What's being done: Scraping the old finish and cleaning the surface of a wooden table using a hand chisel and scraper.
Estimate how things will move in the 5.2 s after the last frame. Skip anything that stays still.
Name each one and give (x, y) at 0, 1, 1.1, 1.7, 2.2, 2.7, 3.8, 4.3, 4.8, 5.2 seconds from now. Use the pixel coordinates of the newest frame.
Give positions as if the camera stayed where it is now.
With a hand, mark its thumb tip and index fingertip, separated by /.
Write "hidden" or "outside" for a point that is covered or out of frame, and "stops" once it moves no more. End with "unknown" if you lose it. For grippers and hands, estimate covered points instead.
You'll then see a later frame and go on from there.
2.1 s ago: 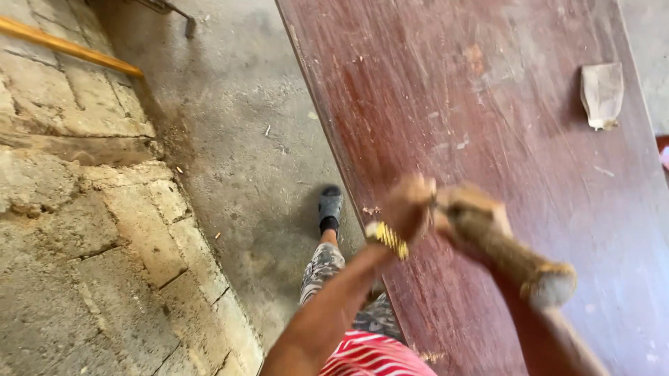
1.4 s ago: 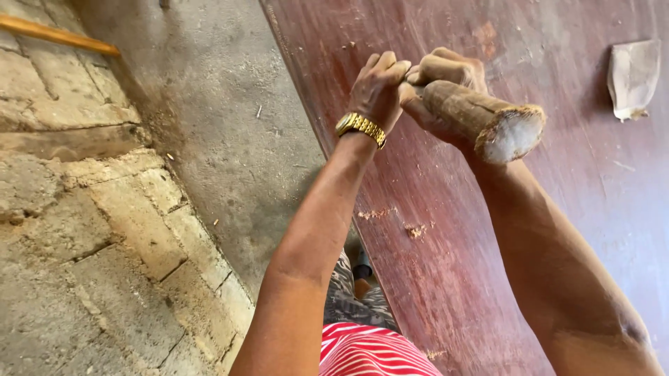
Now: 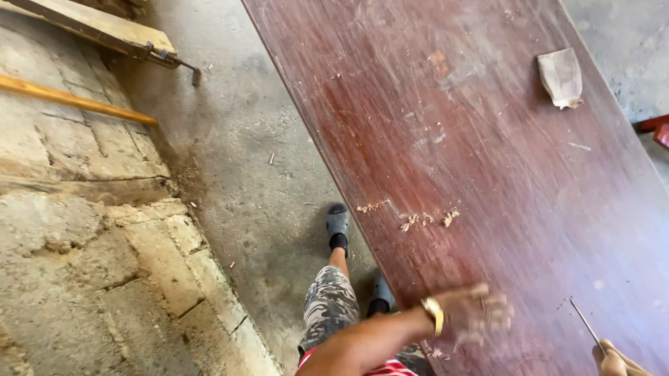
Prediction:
wooden-handled scraping blade: (599, 345) (323, 83) (318, 75) (337, 132) (388, 229) (335, 100) (304, 56) (337, 120) outside outside
left hand: (478, 340)/(510, 320) (298, 80)/(293, 72) (292, 68)/(290, 68) (313, 109)/(310, 104) (360, 190)/(358, 182) (300, 77)/(301, 71) (274, 44)/(274, 40) (314, 107)/(312, 111) outside outside
right hand: (643, 347)/(624, 347) (270, 73)/(276, 72) (262, 64)/(267, 62) (288, 114)/(296, 106) (346, 209)/(349, 204) (282, 83)/(282, 73) (255, 38)/(257, 30) (286, 96)/(288, 91) outside outside

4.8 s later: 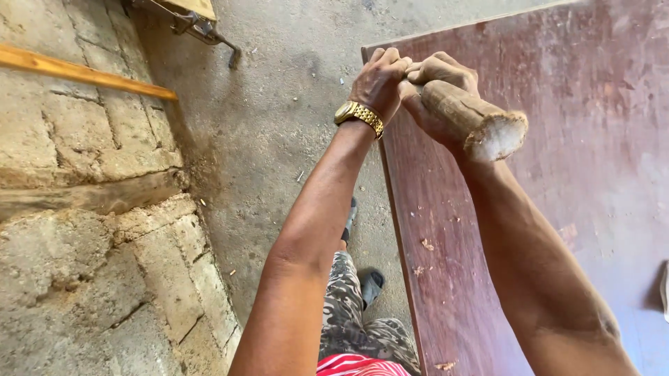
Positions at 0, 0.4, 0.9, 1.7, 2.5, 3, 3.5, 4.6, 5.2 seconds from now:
wooden-handled scraping blade: (450, 106) (464, 160) (476, 276) (498, 216) (490, 234) (519, 334) (497, 169) (537, 366) (510, 170)
left hand: (407, 73)/(408, 71) (409, 108)/(412, 107) (427, 205)/(431, 196) (444, 154)/(437, 163) (440, 174)/(441, 171) (460, 270)/(460, 275) (440, 117)/(441, 122) (474, 279)/(475, 276) (460, 114)/(469, 103)
right hand: (405, 85)/(412, 84) (419, 127)/(426, 129) (438, 247)/(443, 236) (451, 191)/(455, 195) (452, 204)/(459, 202) (476, 314)/(483, 310) (457, 144)/(466, 143) (494, 318)/(499, 314) (479, 140)/(489, 135)

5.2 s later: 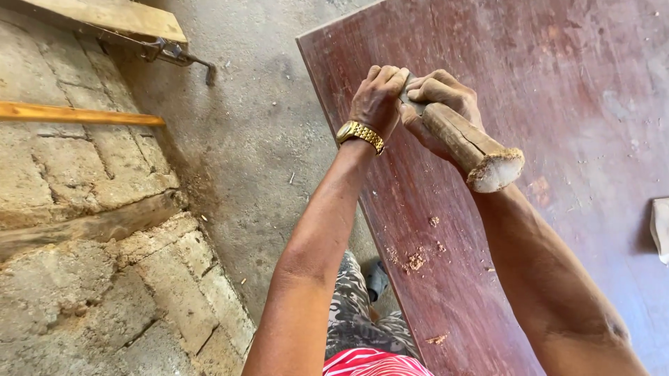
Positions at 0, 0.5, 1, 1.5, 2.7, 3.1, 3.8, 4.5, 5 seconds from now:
wooden-handled scraping blade: (450, 131) (465, 179) (499, 291) outside (486, 132) (502, 202) (540, 254) (510, 141) (547, 257)
left hand: (398, 85)/(405, 73) (412, 129)/(418, 116) (443, 219)/(450, 208) (494, 369)/(529, 346) (430, 86)/(436, 78) (448, 146)/(455, 135) (478, 181)/(483, 178) (454, 98)/(458, 82) (484, 191)/(486, 180)
right hand: (404, 105)/(411, 98) (423, 154)/(429, 148) (459, 266)/(465, 254) outside (449, 104)/(455, 99) (468, 174)/(473, 167) (528, 204)/(517, 199) (471, 117)/(481, 109) (511, 228)/(516, 221)

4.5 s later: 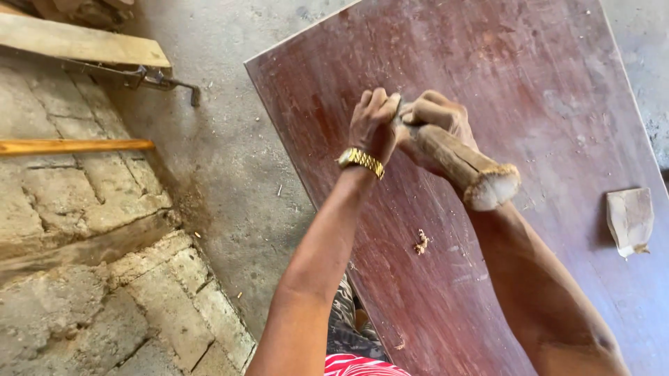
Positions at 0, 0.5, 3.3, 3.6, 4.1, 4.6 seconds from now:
wooden-handled scraping blade: (444, 150) (488, 262) (490, 295) (487, 292) (481, 287) (492, 332)
left hand: (395, 112)/(396, 96) (430, 200)/(432, 189) (355, 134)/(347, 83) (353, 59)/(340, 9) outside outside
right hand: (399, 132)/(406, 123) (447, 236)/(451, 229) (487, 302)/(486, 312) unknown

